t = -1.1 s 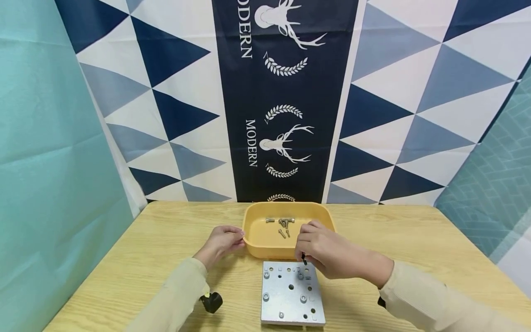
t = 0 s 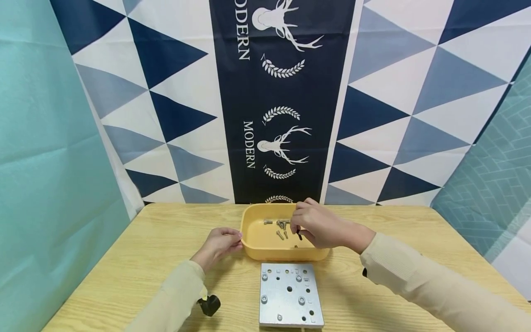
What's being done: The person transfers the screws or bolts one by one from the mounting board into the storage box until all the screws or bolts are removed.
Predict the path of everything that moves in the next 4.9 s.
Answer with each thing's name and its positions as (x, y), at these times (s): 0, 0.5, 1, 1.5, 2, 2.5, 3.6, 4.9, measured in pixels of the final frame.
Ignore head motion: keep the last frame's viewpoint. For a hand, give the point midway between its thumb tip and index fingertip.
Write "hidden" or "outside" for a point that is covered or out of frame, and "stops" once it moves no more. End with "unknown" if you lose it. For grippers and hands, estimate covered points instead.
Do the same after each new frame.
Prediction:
black screw: (300, 236) (294, 228) (293, 223) (293, 219) (293, 237) stops
right hand: (307, 233) (301, 224) (300, 219) (299, 214) (296, 221) (295, 244) (289, 300) (291, 320)

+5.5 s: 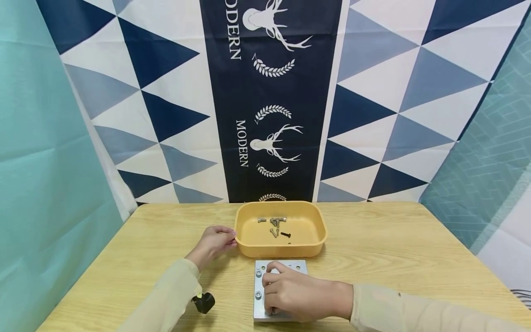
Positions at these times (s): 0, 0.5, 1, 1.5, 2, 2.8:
silver screw: (273, 311) (272, 308) (274, 294) (280, 264) (287, 240) (292, 221)
right hand: (279, 312) (278, 307) (281, 289) (287, 259) (292, 236) (300, 217)

